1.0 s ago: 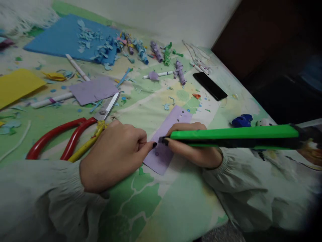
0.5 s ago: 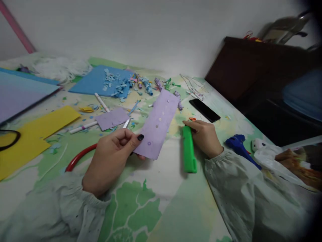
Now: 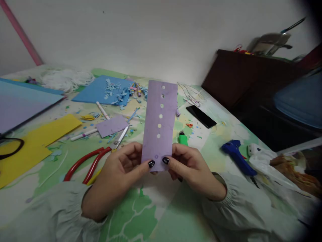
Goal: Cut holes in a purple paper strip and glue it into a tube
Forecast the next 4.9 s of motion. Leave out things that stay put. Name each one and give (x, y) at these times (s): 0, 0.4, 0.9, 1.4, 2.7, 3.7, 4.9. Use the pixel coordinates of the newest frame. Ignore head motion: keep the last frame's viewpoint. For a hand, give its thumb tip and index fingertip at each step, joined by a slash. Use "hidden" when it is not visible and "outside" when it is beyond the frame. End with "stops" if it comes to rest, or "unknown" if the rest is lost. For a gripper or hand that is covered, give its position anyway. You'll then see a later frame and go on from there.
purple paper strip with holes: (160, 126) (158, 131) (158, 134) (156, 136) (158, 135) (156, 131) (152, 137)
left hand: (157, 161)/(153, 157) (156, 166)/(158, 159) (156, 167)/(160, 157) (154, 168)/(160, 159) (157, 167)/(162, 160) (144, 146)/(150, 153) (156, 161)/(151, 151)
right hand: (164, 160)/(166, 166) (160, 169)/(159, 174) (160, 168)/(163, 173) (160, 168)/(169, 172) (162, 167)/(167, 170) (163, 162)/(166, 170) (178, 148)/(179, 132)

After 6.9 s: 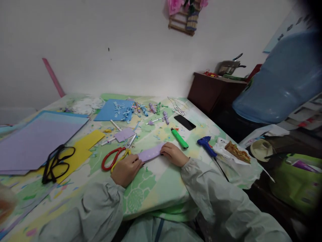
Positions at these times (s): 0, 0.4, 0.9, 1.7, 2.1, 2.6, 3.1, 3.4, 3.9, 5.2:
purple paper strip with holes: (151, 153) (150, 153) (153, 150) (153, 151) (154, 151) (153, 150) (150, 151) (149, 151) (152, 149) (148, 144)
left hand: (143, 162)/(141, 165) (140, 157)/(141, 158) (145, 156)/(148, 154) (148, 151)/(152, 152) (147, 155)/(152, 152) (145, 154)/(152, 152) (144, 152)/(145, 152) (142, 152)/(143, 154) (148, 152)/(151, 151) (148, 148)/(147, 149)
right hand: (161, 154)/(159, 155) (157, 149)/(156, 147) (160, 149)/(157, 144) (159, 149)/(155, 149) (158, 150)/(155, 149) (158, 149)/(155, 148) (158, 148)/(155, 148) (158, 148)/(155, 148) (158, 147)/(155, 148) (150, 123)/(148, 119)

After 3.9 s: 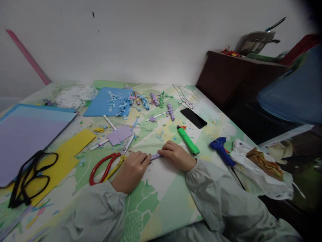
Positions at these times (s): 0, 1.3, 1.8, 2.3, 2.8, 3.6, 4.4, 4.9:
purple paper strip with holes: (154, 157) (146, 162) (147, 170) (148, 175) (149, 171) (150, 165) stops
left hand: (149, 161)/(152, 158) (147, 168)/(146, 163) (148, 177)/(154, 170) (148, 183)/(154, 178) (152, 177)/(154, 173) (156, 170)/(155, 167) (154, 169)/(157, 167) (153, 174)/(157, 170)
right hand: (162, 155)/(157, 155) (149, 134)/(146, 123) (148, 140)/(144, 126) (150, 141)/(147, 134) (153, 136)/(145, 132) (151, 137)/(145, 135) (156, 140)/(147, 136) (155, 147)/(143, 140)

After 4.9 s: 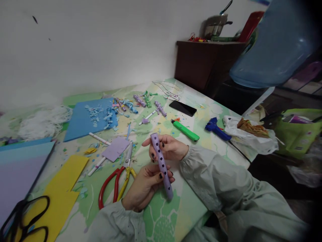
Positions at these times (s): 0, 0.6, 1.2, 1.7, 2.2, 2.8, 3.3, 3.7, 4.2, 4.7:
purple paper strip with holes: (162, 165) (166, 178) (167, 178) (172, 161) (172, 160) (170, 153) (171, 152) (173, 157) (157, 149) (159, 147)
left hand: (168, 173)/(169, 168) (169, 190)/(172, 178) (171, 185)/(171, 177) (179, 181)/(180, 178) (183, 180)/(180, 175) (177, 177)/(179, 172) (176, 176)/(177, 175) (176, 176)/(178, 180) (161, 167)/(162, 167) (161, 166)/(162, 162)
right hand: (162, 147)/(145, 144) (171, 156)/(158, 158) (165, 148)/(164, 155) (162, 127)/(171, 138) (162, 126)/(171, 137) (166, 123)/(167, 133) (171, 121)/(170, 140) (178, 127)/(169, 147) (149, 131)/(163, 148) (153, 124)/(161, 142)

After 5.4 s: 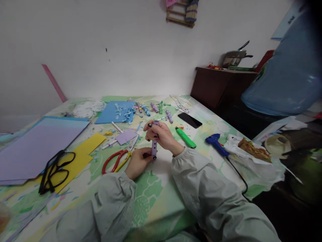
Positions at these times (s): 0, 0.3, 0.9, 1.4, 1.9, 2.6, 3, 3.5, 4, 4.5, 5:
purple paper strip with holes: (154, 142) (155, 142) (157, 143) (157, 145) (159, 144) (160, 141) (150, 154) (148, 144) stops
left hand: (156, 157)/(157, 155) (158, 158)/(158, 155) (161, 163)/(158, 158) (161, 165)/(159, 160) (163, 161)/(163, 160) (165, 164)/(163, 155) (154, 147)/(159, 159) (150, 145)/(150, 159) (151, 146)/(149, 158) (151, 146)/(148, 159) (149, 144)/(148, 160)
right hand: (149, 125)/(147, 131) (150, 123)/(145, 129) (152, 121)/(145, 127) (149, 119)/(155, 125) (153, 118)/(163, 124) (156, 114)/(165, 124) (147, 120)/(157, 130) (158, 112)/(141, 121) (151, 122)/(147, 121) (147, 130)/(146, 127) (151, 122)/(146, 126)

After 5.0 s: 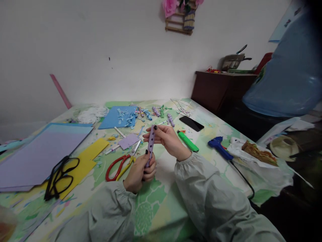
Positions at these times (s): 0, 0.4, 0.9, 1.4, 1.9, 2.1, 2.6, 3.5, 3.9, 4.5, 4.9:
purple paper strip with holes: (150, 148) (149, 147) (150, 148) (145, 145) (144, 143) (143, 142) (151, 148) stops
left hand: (151, 149)/(150, 165) (150, 149)/(149, 165) (151, 151)/(149, 167) (148, 148)/(147, 160) (143, 146)/(146, 161) (143, 146)/(145, 162) (150, 150)/(150, 169) (150, 148)/(151, 165) (144, 146)/(156, 161) (156, 158)/(153, 166) (157, 158)/(154, 165)
right hand: (153, 127)/(148, 131) (150, 140)/(146, 135) (150, 144)/(147, 140) (145, 142)/(143, 143) (142, 148)/(143, 154) (142, 148)/(145, 157) (155, 137)/(147, 137) (150, 137)/(146, 135) (151, 137)/(149, 138) (154, 145)/(151, 143) (153, 145)/(151, 142)

